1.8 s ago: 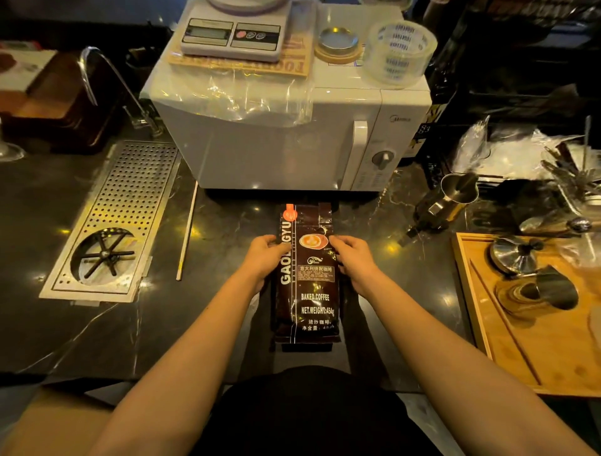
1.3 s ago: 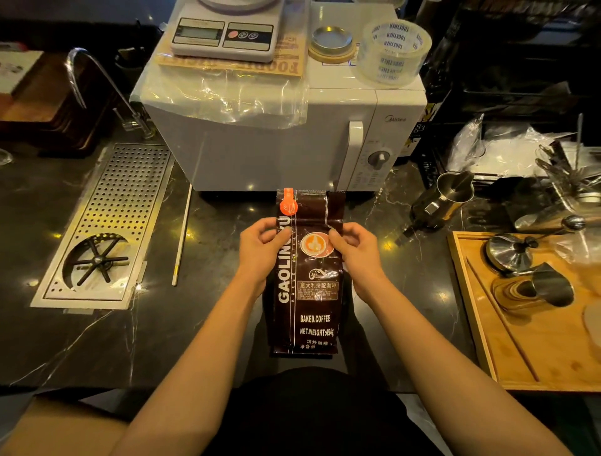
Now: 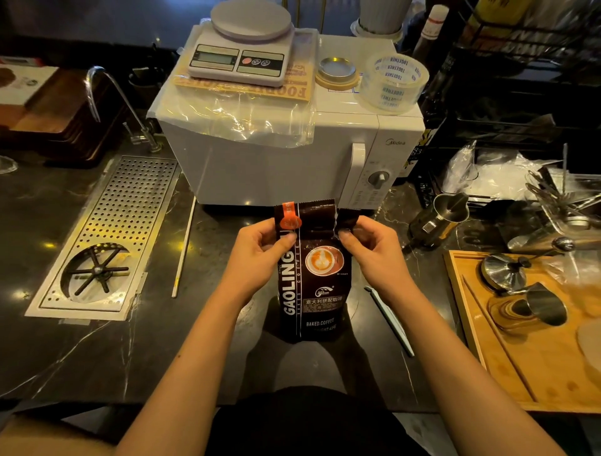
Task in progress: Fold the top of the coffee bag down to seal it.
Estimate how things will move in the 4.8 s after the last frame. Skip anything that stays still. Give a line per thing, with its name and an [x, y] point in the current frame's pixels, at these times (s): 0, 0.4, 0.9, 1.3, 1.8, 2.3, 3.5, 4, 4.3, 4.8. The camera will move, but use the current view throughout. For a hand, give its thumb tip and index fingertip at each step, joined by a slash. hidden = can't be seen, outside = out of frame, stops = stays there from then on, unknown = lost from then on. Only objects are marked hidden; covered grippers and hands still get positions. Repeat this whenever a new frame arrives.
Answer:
dark brown coffee bag: [313, 273] [315, 285] [316, 287] [317, 286] [316, 291] stops
left hand: [294, 236]/[301, 225] [292, 246]/[303, 238] [286, 236]/[304, 239] [297, 244]/[303, 228] [300, 244]/[305, 241] [303, 249]/[307, 240] [311, 254]/[312, 250] [306, 256]/[306, 245] [304, 254]/[308, 250] [300, 250]/[303, 246]
right hand: [342, 233]/[333, 219] [344, 243]/[334, 236] [354, 244]/[333, 240] [346, 234]/[333, 230] [340, 240]/[332, 239] [337, 252]/[334, 237] [328, 253]/[326, 249] [327, 246]/[323, 248] [338, 249]/[329, 245] [346, 246]/[333, 242]

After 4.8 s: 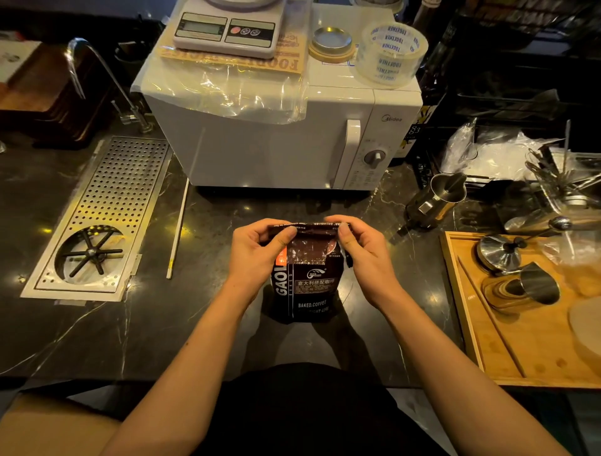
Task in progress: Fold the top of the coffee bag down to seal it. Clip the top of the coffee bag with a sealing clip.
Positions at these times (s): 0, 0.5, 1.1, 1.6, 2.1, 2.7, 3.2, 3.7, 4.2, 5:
light blue sealing clip: [387, 302] [387, 302] [387, 302] [387, 302] [388, 300] [379, 253] [331, 189] [328, 213] [317, 219] [311, 216]
left hand: [292, 230]/[296, 225] [295, 230]/[296, 225] [331, 233]/[330, 227] [331, 230]/[327, 228] [330, 231]/[327, 228] [327, 235]/[325, 229] [324, 238]/[313, 230] [319, 240]/[304, 225] [292, 206]/[280, 187] [285, 190]/[297, 203]
right hand: [339, 226]/[326, 222] [341, 233]/[330, 223] [342, 237]/[340, 231] [385, 264]/[392, 244] [387, 311]/[393, 301] [383, 269]/[383, 263] [319, 214]/[323, 204] [311, 237]/[311, 232] [309, 227]/[312, 232] [311, 229]/[311, 232]

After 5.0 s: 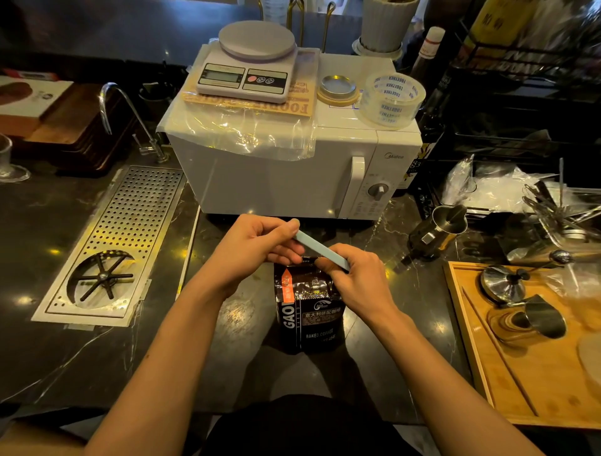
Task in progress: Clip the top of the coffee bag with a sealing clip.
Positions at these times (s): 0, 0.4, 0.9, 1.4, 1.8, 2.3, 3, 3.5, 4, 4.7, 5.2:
light blue sealing clip: [319, 248] [319, 249] [319, 252] [320, 249] [324, 247] [329, 241] [369, 245] [362, 253] [362, 247] [339, 262] [326, 267]
left hand: [295, 223]/[306, 235] [291, 223]/[303, 236] [291, 223]/[302, 238] [294, 220]/[303, 235] [297, 221]/[308, 230] [314, 263]/[313, 260] [313, 267]/[312, 261] [313, 267]/[311, 260] [313, 268]/[312, 261] [314, 272]/[299, 257] [309, 280]/[282, 254]
right hand: [318, 259]/[318, 262] [320, 261]/[317, 262] [320, 263]/[319, 264] [321, 260]/[321, 258] [326, 254]/[320, 247] [334, 251]/[327, 237] [377, 261]/[373, 252] [369, 269]/[373, 262] [367, 269]/[357, 265] [351, 272]/[352, 256] [338, 273]/[335, 257]

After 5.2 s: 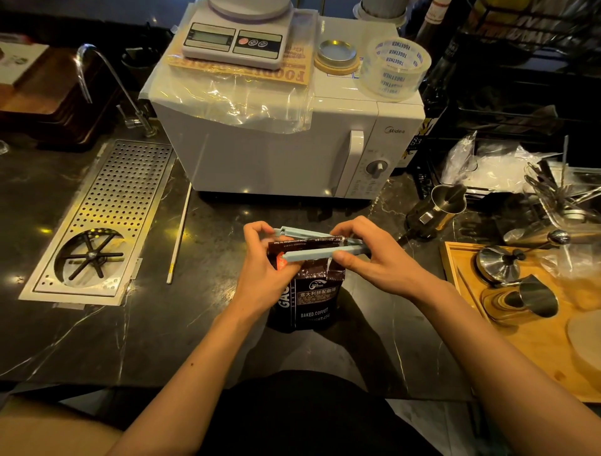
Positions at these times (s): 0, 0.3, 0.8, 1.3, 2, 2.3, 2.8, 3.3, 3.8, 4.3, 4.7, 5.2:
light blue sealing clip: [321, 245] [313, 247] [299, 249] [292, 251] [295, 251] [295, 251] [301, 251] [303, 251] [293, 251] [299, 253] stops
left hand: [304, 259]/[276, 232] [306, 260]/[276, 223] [301, 264]/[270, 226] [301, 261]/[282, 239] [276, 260]/[271, 241] [276, 257]/[274, 240] [275, 257]/[275, 233] [286, 268]/[285, 250] [283, 267]/[286, 254] [291, 267]/[281, 247] [274, 262]/[266, 242] [269, 263]/[264, 244]
right hand: [334, 252]/[331, 236] [326, 251]/[322, 236] [310, 254]/[311, 231] [302, 258]/[302, 230] [303, 254]/[312, 236] [304, 253]/[313, 239] [328, 248]/[325, 236] [332, 250]/[329, 239] [318, 252]/[319, 240] [319, 254]/[321, 240] [319, 254]/[323, 240] [319, 256]/[315, 242]

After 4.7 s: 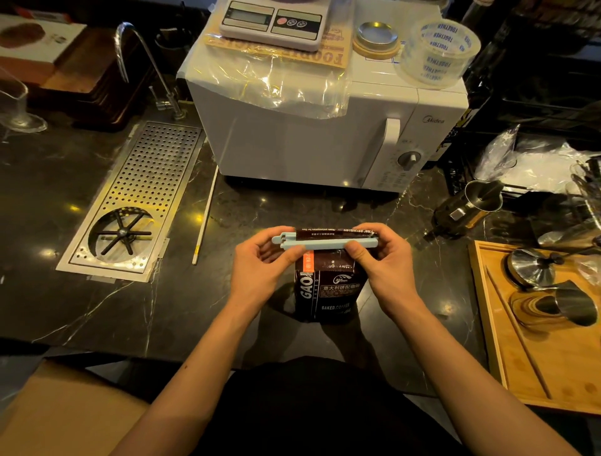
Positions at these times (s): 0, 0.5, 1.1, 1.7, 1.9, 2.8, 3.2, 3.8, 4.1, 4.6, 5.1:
dark brown coffee bag: [330, 276] [330, 278] [328, 279] [329, 280] [329, 281] [331, 280] [330, 280] [332, 278] [332, 275] [333, 266] [330, 249]
light blue sealing clip: [326, 242] [326, 243] [323, 246] [326, 245] [327, 246] [328, 246] [329, 244] [330, 242] [330, 242] [330, 226] [325, 203]
left hand: [301, 250]/[294, 228] [296, 250]/[292, 231] [295, 250]/[291, 239] [298, 248]/[295, 235] [296, 249]/[292, 226] [297, 244]/[301, 236] [295, 244]/[297, 229] [319, 282]/[303, 225] [325, 308]/[305, 241] [320, 303]/[309, 254] [318, 288]/[298, 238]
right hand: [347, 244]/[352, 230] [347, 246]/[344, 232] [346, 246]/[343, 232] [347, 246]/[346, 231] [348, 248]/[346, 231] [350, 249]/[350, 229] [349, 250]/[350, 232] [348, 276]/[353, 244] [345, 302]/[358, 248] [343, 299]/[360, 256] [342, 282]/[363, 237]

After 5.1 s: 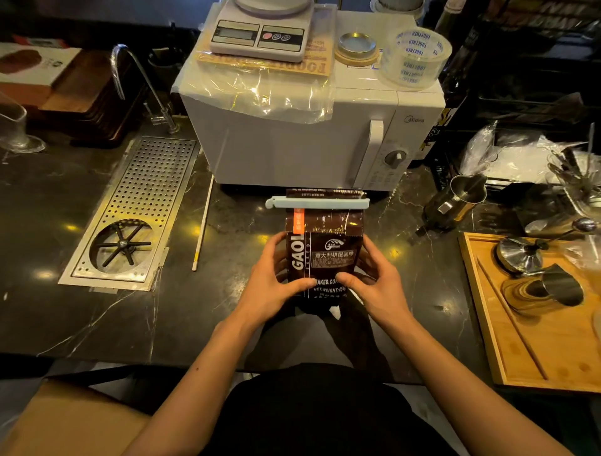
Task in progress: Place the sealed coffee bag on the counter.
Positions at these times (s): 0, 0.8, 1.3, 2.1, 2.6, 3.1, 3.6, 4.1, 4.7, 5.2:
dark brown coffee bag: [324, 246] [272, 196] [390, 291] hidden hidden hidden hidden hidden hidden hidden
light blue sealing clip: [317, 203] [268, 140] [408, 217] hidden hidden hidden hidden hidden hidden hidden
left hand: [315, 284]/[293, 238] [250, 241]/[232, 189] [359, 355]/[347, 268] unknown
right hand: [338, 277]/[356, 233] [282, 240]/[317, 193] [402, 364]/[476, 313] unknown

